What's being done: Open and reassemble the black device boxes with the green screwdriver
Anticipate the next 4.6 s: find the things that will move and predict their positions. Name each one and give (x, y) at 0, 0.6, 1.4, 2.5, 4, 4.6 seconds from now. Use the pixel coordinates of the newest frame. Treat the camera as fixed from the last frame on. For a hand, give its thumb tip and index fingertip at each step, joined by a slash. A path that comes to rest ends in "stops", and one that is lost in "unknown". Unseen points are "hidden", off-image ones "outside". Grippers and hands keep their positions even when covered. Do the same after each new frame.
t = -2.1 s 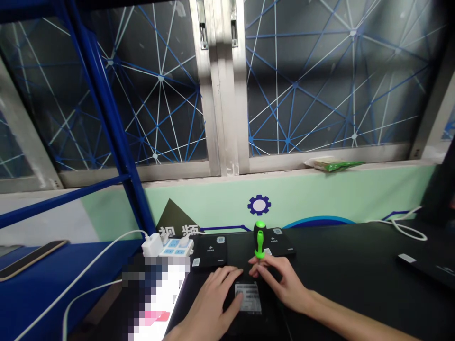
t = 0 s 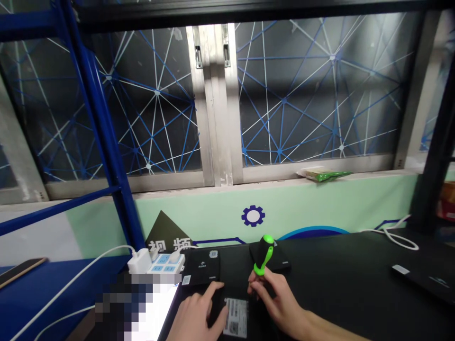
bright green and black screwdriver: (263, 260) (251, 253) (253, 257) (250, 257) stops
right hand: (253, 282)/(250, 286) (247, 282)/(246, 287) (250, 285)/(243, 282) (248, 286)/(245, 288) (248, 286)/(245, 289) (249, 287)/(248, 295)

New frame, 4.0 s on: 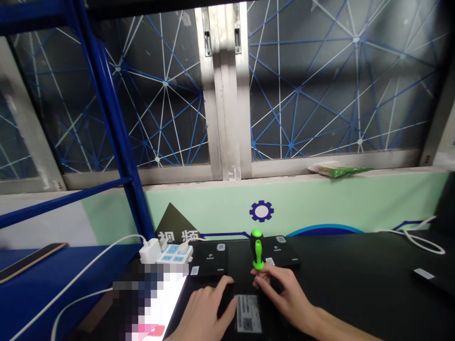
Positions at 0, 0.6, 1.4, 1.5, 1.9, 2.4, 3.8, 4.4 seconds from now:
bright green and black screwdriver: (257, 253) (258, 254) (257, 255) (256, 253) (262, 254) (257, 252) (297, 264) (289, 260)
left hand: (235, 297)/(232, 284) (234, 298)/(232, 285) (233, 299)/(233, 286) (232, 299)/(232, 286) (233, 299)/(233, 286) (233, 300)/(232, 285) (230, 297)/(219, 314) (231, 308)/(241, 281)
right hand: (257, 280)/(253, 283) (258, 281)/(256, 289) (255, 281)/(254, 283) (253, 282)/(254, 282) (259, 281)/(253, 282) (259, 281)/(255, 287) (257, 259)/(267, 290) (253, 264)/(264, 294)

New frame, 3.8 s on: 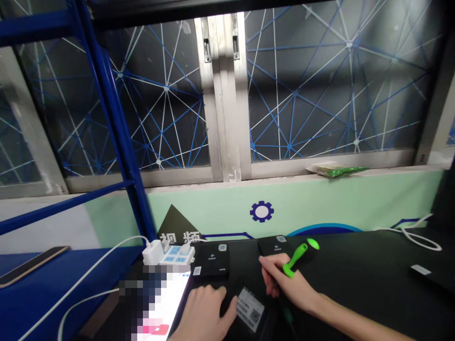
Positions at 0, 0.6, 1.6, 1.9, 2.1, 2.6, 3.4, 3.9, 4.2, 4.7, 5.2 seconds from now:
bright green and black screwdriver: (297, 261) (289, 258) (280, 257) (273, 257) (274, 257) (273, 252) (267, 251) (270, 258) (271, 255) stops
left hand: (232, 295)/(222, 312) (234, 305)/(243, 280) (237, 307)/(235, 281) stops
right hand: (258, 257)/(268, 287) (255, 262)/(265, 291) (248, 270)/(264, 284) (248, 271)/(263, 288) (250, 272)/(262, 282) (248, 258)/(263, 281) (255, 268)/(262, 269) (251, 268)/(264, 271) (252, 261)/(265, 268) (251, 272)/(263, 279) (260, 223)/(254, 250)

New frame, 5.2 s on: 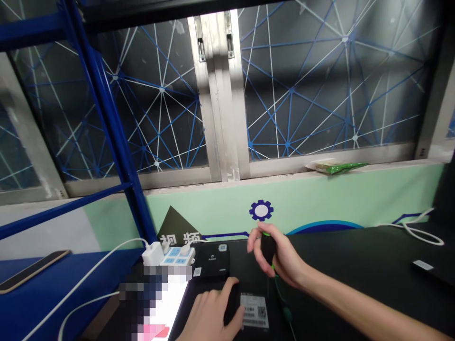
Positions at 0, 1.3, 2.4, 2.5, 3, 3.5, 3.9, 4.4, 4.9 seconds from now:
bright green and black screwdriver: (269, 254) (266, 257) (266, 262) stops
right hand: (257, 224)/(251, 251) (258, 223)/(260, 256) (261, 238)/(249, 244) (264, 239)/(256, 259) (255, 241)/(262, 251) (252, 231)/(255, 259) (253, 234)/(257, 252) (254, 234)/(259, 259) (247, 236)/(255, 262)

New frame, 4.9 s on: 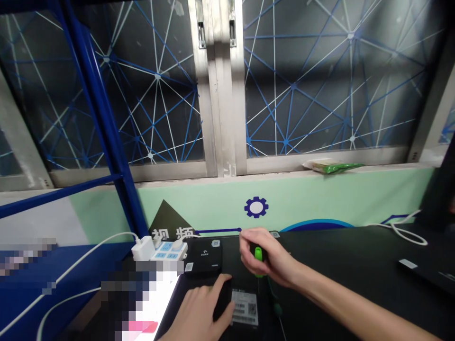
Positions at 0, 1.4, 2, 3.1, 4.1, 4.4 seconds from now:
right hand: (242, 232)/(249, 258) (253, 227)/(249, 234) (258, 226)/(256, 251) (253, 226)/(246, 251) (256, 238)/(252, 249) (247, 242)/(244, 244)

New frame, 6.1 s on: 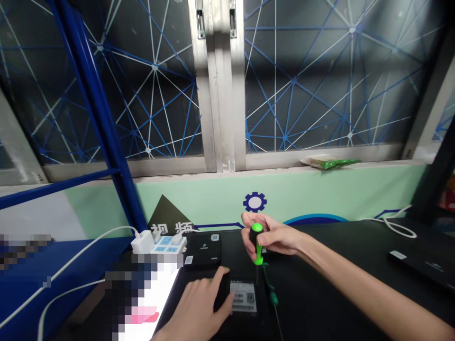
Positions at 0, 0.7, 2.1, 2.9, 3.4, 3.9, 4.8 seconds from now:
bright green and black screwdriver: (257, 248) (255, 248) (253, 243) (276, 265) (289, 286) (285, 281) hidden
left hand: (229, 293)/(227, 272) (229, 293)/(227, 273) (230, 293)/(227, 271) (230, 294)/(226, 270) (231, 293)/(225, 268) (224, 283)/(226, 270) (220, 261)/(224, 273)
right hand: (259, 242)/(253, 229) (259, 230)/(248, 234) (260, 224)/(247, 231) (257, 243)/(259, 243) (277, 262)/(278, 264) (266, 270)/(262, 260) (262, 333)/(248, 260)

